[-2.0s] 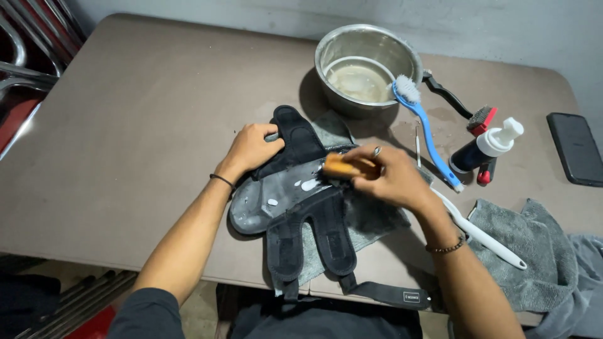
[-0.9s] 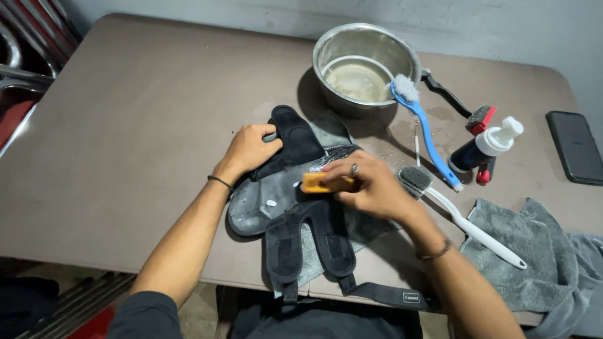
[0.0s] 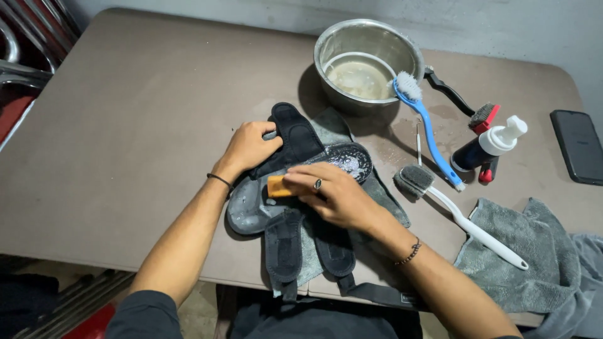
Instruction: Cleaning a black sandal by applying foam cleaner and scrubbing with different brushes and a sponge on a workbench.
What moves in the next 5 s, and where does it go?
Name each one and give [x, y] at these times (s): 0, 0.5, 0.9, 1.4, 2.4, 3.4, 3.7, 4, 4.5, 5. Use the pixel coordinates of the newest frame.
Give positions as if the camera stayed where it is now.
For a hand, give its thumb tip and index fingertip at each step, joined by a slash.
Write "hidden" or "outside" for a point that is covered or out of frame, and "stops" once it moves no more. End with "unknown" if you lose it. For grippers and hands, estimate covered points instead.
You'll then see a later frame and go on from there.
wooden scrub brush: [292, 186] [288, 180] [345, 168] [332, 167] [324, 169] [326, 170] [310, 185] [285, 217] [288, 191] [288, 183]
black strapped sandal: [296, 188] [296, 189] [296, 191] [296, 190] [309, 186] stops
left hand: [279, 140]/[271, 145] [281, 136]/[272, 147] [301, 148]/[294, 155] [296, 147]/[290, 157] [296, 140]/[279, 148] [280, 132]/[276, 138] stops
right hand: [301, 196]/[286, 178] [296, 189]/[282, 171] [352, 175]/[333, 154] [325, 192]/[321, 156] [309, 195]/[316, 162] [315, 198]/[309, 165] [305, 214]/[295, 181] [289, 255]/[267, 216] [288, 219]/[289, 189] [279, 213]/[280, 182]

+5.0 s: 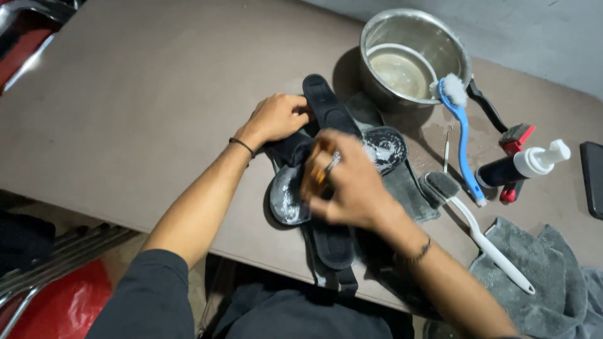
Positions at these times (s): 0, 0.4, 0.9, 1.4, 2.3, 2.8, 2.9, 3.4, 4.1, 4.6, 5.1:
wooden scrub brush: [320, 168] [311, 169] [283, 196] [298, 162] [288, 176] [279, 191] [296, 171] [327, 141] [297, 180] [330, 153] [344, 166]
right hand: [305, 196]/[313, 165] [294, 194]/[301, 163] [280, 232]/[268, 198] [287, 189]/[280, 156] [273, 203]/[274, 171] [263, 227]/[261, 193] [279, 194]/[280, 169] [302, 159]/[309, 139] [284, 214]/[277, 179] [315, 170]/[318, 158] [330, 189]/[339, 175]

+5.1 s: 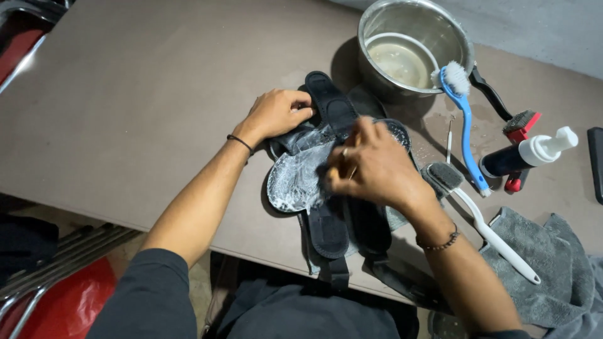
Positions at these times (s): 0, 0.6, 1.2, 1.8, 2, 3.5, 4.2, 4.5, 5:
wooden scrub brush: [345, 160] [340, 159] [354, 152] [391, 146] [398, 145] [358, 141] [395, 128] [386, 129] [400, 144]
right hand: [331, 183]/[340, 169] [320, 171]/[329, 160] [331, 164]/[346, 151] [365, 168]/[381, 147] [380, 169]/[387, 151] [337, 168]/[349, 140] [370, 142]/[390, 115] [371, 160]/[373, 113] [378, 168]/[390, 125]

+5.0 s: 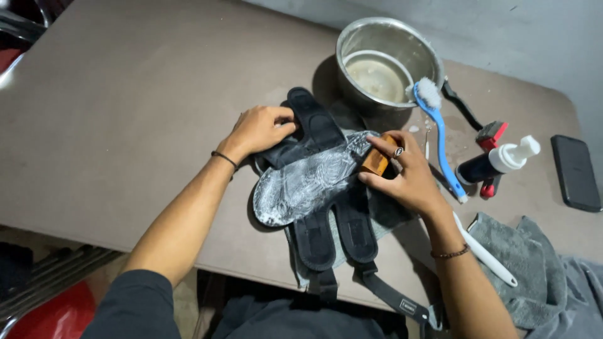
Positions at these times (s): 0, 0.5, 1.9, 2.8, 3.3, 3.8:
wooden scrub brush: [380, 156] [399, 150] [387, 136] [360, 140] [326, 135] [297, 158]
left hand: [295, 126]/[298, 121] [295, 127]/[296, 124] [294, 128]/[296, 124] [294, 127]/[296, 123] [299, 128]/[294, 132] [274, 103]/[283, 102]
right hand: [360, 180]/[368, 139] [377, 168]/[391, 137] [364, 156]/[391, 119] [333, 161]/[359, 123] [306, 156]/[319, 119] [289, 190]/[288, 140]

